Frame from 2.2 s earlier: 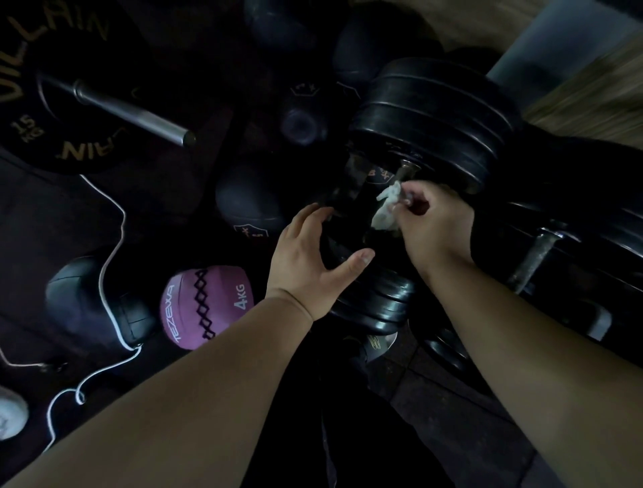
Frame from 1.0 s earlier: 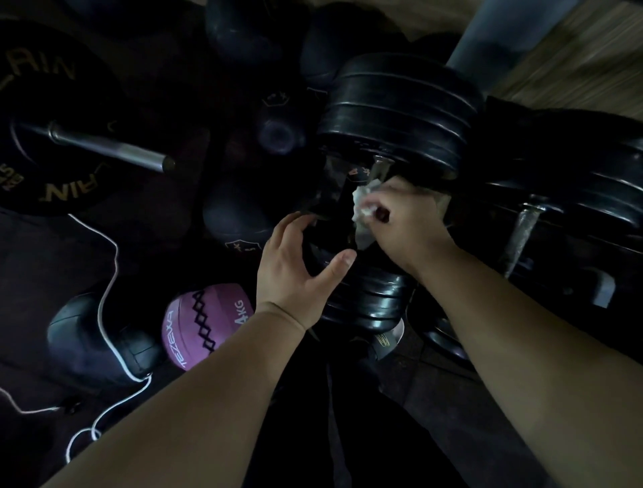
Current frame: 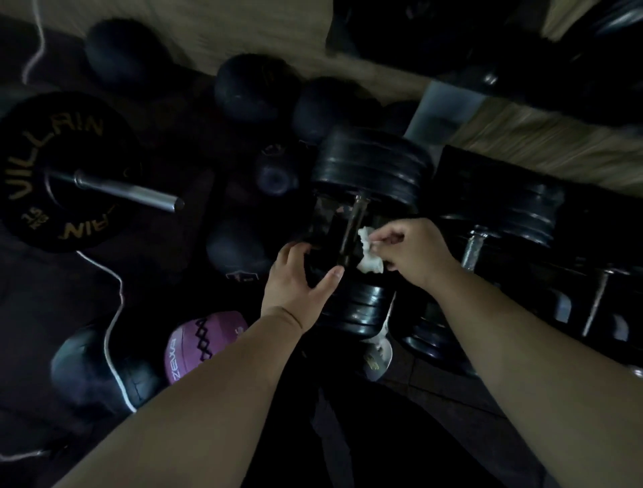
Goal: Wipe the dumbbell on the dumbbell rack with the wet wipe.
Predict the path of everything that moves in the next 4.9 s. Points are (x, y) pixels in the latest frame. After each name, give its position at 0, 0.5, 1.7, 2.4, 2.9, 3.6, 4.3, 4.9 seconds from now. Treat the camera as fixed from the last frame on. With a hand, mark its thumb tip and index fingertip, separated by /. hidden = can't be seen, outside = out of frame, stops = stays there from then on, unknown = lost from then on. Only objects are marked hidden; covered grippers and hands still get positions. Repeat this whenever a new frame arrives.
white wet wipe: (369, 253) (496, 119) outside outside outside outside outside outside
left hand: (339, 267)/(313, 248) (455, 175)/(460, 187) outside outside outside outside outside outside
right hand: (371, 246)/(368, 242) (523, 122)/(527, 105) outside outside outside outside outside outside

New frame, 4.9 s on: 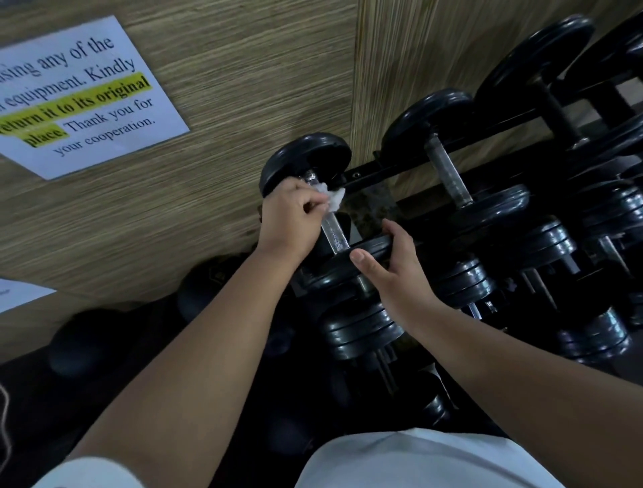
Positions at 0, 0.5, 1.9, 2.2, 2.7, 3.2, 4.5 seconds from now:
white wet wipe: (332, 197) (339, 190) (451, 158) (453, 158) (459, 179) (466, 183) (458, 159)
left hand: (326, 204)/(326, 198) (330, 189)/(331, 187) (440, 156)/(446, 144) (451, 151)/(443, 148) (446, 176)/(451, 178) (453, 178)/(454, 182) (447, 157)/(447, 159)
right hand: (354, 248)/(385, 217) (356, 248)/(389, 215) (480, 208)/(533, 174) stops

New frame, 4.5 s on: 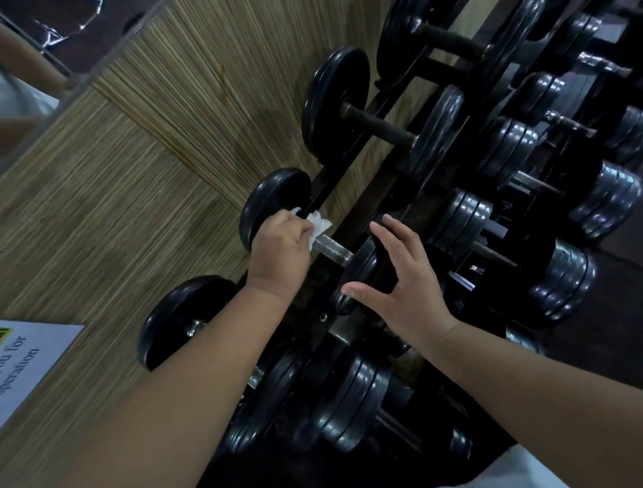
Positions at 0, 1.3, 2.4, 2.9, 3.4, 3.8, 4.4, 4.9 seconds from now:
white wet wipe: (316, 225) (508, 235) outside (600, 14) (510, 25) (457, 32) (360, 104) (370, 118)
left hand: (305, 231)/(308, 230) (486, 233)/(506, 223) outside/(641, 152) (474, 105)/(419, 108) (449, 94)/(413, 120) (432, 105)/(422, 130) (441, 102)/(405, 135) (440, 99)/(408, 129)
right hand: (347, 286)/(374, 222) (501, 237)/(490, 226) outside (598, 18)/(597, 7) (511, 32)/(503, 24) (456, 37)/(450, 26) (362, 95)/(357, 110) (369, 110)/(365, 119)

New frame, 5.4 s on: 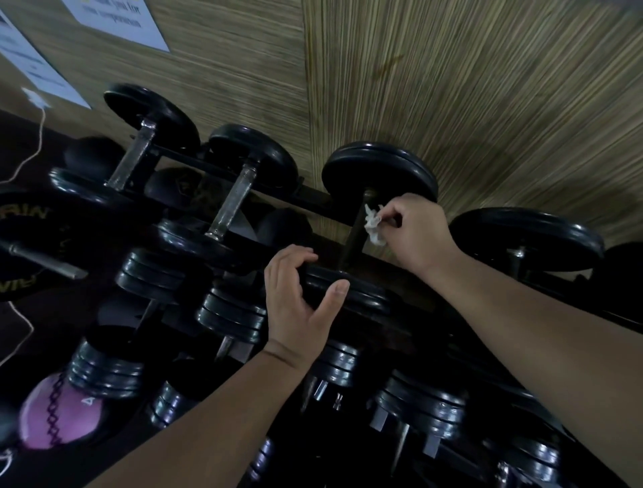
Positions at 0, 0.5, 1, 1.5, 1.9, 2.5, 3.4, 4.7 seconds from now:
white wet wipe: (374, 224) (365, 210) (357, 217) (362, 210) (361, 226) (370, 221) (561, 319) (522, 275)
left hand: (342, 276)/(319, 253) (341, 275)/(319, 255) (341, 275)/(319, 257) (341, 273)/(319, 255) (341, 276)/(318, 256) (346, 278)/(321, 255) (527, 349)/(503, 300) (541, 372)/(519, 356)
right hand: (379, 224)/(378, 222) (371, 211)/(366, 194) (360, 216)/(355, 212) (366, 210)/(366, 207) (361, 214)/(365, 219) (368, 214)/(373, 218) (556, 310)/(567, 310) (525, 274)/(525, 275)

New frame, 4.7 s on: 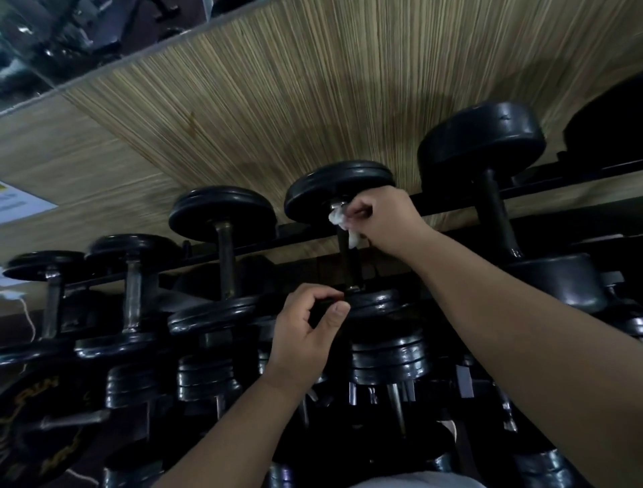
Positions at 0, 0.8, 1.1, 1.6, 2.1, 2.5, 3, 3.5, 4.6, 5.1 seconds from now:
white wet wipe: (344, 221) (343, 276) (339, 248) (338, 271) (337, 270) (357, 260) (488, 377) outside outside outside
left hand: (342, 296)/(343, 290) (344, 299)/(344, 293) (345, 299)/(344, 293) (340, 300)/(340, 296) (341, 303)/(342, 298) (346, 302)/(337, 293) (359, 383)/(333, 322) outside outside (597, 289)/(524, 270)
right hand: (344, 220)/(346, 220) (352, 280)/(348, 275) (340, 244)/(337, 244) (336, 264)/(337, 269) (338, 268)/(337, 269) (358, 260)/(355, 254) (484, 369)/(491, 365) outside outside outside

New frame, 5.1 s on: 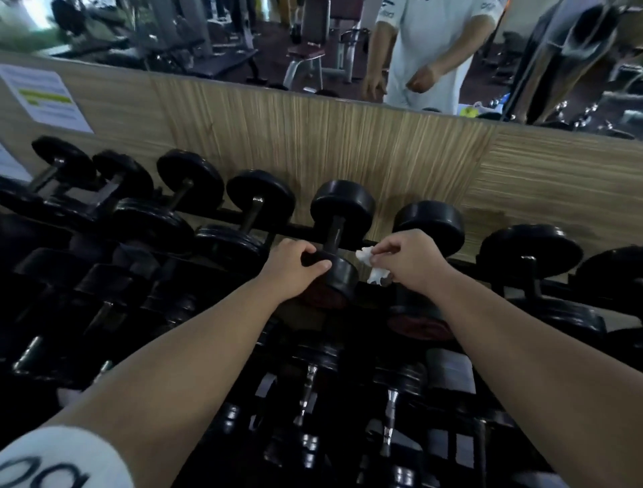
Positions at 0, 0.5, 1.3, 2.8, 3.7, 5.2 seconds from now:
white wet wipe: (372, 264) (349, 230) (323, 239) (339, 230) (335, 254) (325, 243)
right hand: (371, 259)/(373, 258) (355, 225)/(352, 226) (328, 246)/(323, 246) (347, 226)/(341, 220) (335, 258)/(341, 258) (323, 242)/(322, 241)

